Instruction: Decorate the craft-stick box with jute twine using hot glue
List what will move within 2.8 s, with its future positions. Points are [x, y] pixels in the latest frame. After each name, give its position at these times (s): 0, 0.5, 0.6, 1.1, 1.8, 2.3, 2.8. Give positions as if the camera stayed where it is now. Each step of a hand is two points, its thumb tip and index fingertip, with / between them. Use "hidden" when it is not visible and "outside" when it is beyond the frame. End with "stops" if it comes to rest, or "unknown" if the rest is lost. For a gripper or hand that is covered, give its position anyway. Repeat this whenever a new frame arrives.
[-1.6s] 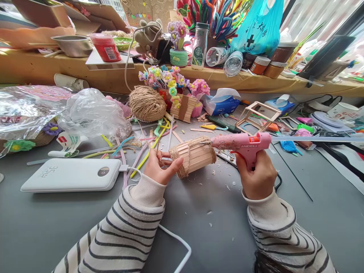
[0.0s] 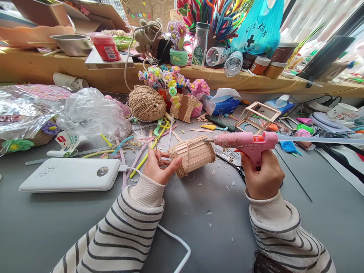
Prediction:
right hand: [243, 152]/[248, 148] [246, 152]/[252, 144] [246, 152]/[252, 145] [248, 153]/[253, 145] [248, 154]/[258, 138] stops

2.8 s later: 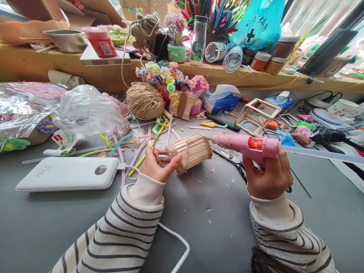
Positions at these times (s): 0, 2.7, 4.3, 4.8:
craft-stick box with jute twine: [190, 152] [130, 129] hidden [192, 160]
left hand: [182, 156]/[158, 156] [92, 137]/[119, 120] unknown
right hand: [246, 151]/[259, 135] [218, 165]/[217, 167] [215, 138]/[213, 137] [221, 143]/[219, 142]

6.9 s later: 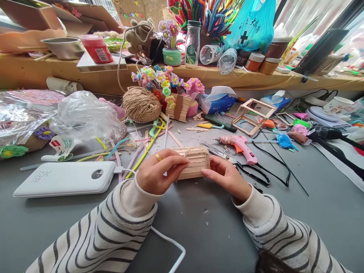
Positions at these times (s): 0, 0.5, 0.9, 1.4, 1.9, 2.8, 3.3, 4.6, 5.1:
right hand: [202, 172]/[197, 164] [203, 177]/[195, 168] [201, 175]/[195, 165] [202, 168]/[195, 166] [203, 167]/[198, 170] [203, 167]/[197, 169] [203, 165]/[205, 174] [205, 166]/[206, 173] [205, 166]/[200, 170]

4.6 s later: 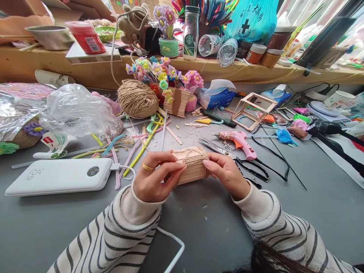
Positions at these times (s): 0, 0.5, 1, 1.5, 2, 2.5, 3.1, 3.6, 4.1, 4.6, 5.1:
left hand: [179, 166]/[183, 165] [179, 167]/[183, 166] [179, 167]/[182, 166] [180, 167]/[183, 166] [179, 167]/[183, 166] [179, 165]/[182, 163] [179, 165]/[182, 163] [178, 165]/[181, 164] [178, 165]/[181, 164] [184, 177]/[194, 167] [183, 176]/[192, 165]
right hand: [203, 162]/[204, 170] [203, 162]/[199, 166] [199, 163]/[193, 163] [196, 164]/[190, 160] [188, 162]/[184, 159] [188, 161]/[185, 159] [187, 162]/[184, 158] [186, 161]/[184, 156] [192, 157]/[187, 157] [194, 156]/[187, 156] [199, 154]/[189, 157]

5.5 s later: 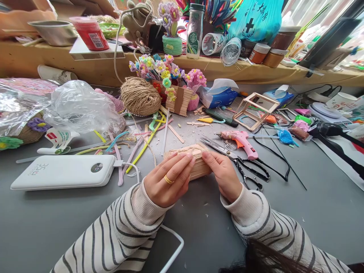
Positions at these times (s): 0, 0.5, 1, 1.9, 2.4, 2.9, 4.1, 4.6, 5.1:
left hand: [184, 175]/[196, 164] [184, 176]/[195, 166] [185, 175]/[196, 165] [187, 175]/[196, 163] [186, 174]/[197, 164] [178, 169]/[189, 158] [178, 164]/[181, 163] stops
right hand: [202, 153]/[191, 157] [202, 152]/[192, 155] [202, 153]/[192, 155] [203, 151]/[193, 153] [203, 152]/[192, 154] [201, 152]/[193, 153] [190, 158]/[187, 152] [195, 154]/[187, 153] [198, 150]/[189, 157]

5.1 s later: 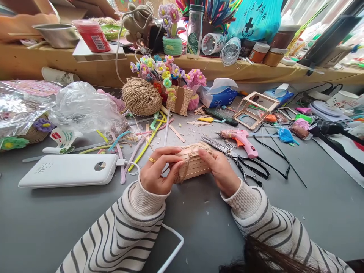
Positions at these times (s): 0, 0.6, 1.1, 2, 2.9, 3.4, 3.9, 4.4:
pink hot glue gun: [241, 139] [241, 139] [241, 139] [241, 139] [241, 139] [241, 139] [241, 139] [235, 134]
left hand: [178, 162]/[181, 160] [178, 162]/[181, 161] [179, 163]/[180, 162] [181, 167]/[181, 168] [177, 149]/[177, 149] [179, 148]/[180, 148] [184, 153]/[183, 149] [183, 156]/[184, 155]
right hand: [198, 148]/[189, 155] [209, 142]/[192, 150] [210, 145]/[202, 154] [203, 152]/[209, 160] [250, 138]/[240, 146] [252, 177]/[248, 167] [242, 160]/[240, 161] [234, 148]/[230, 144]

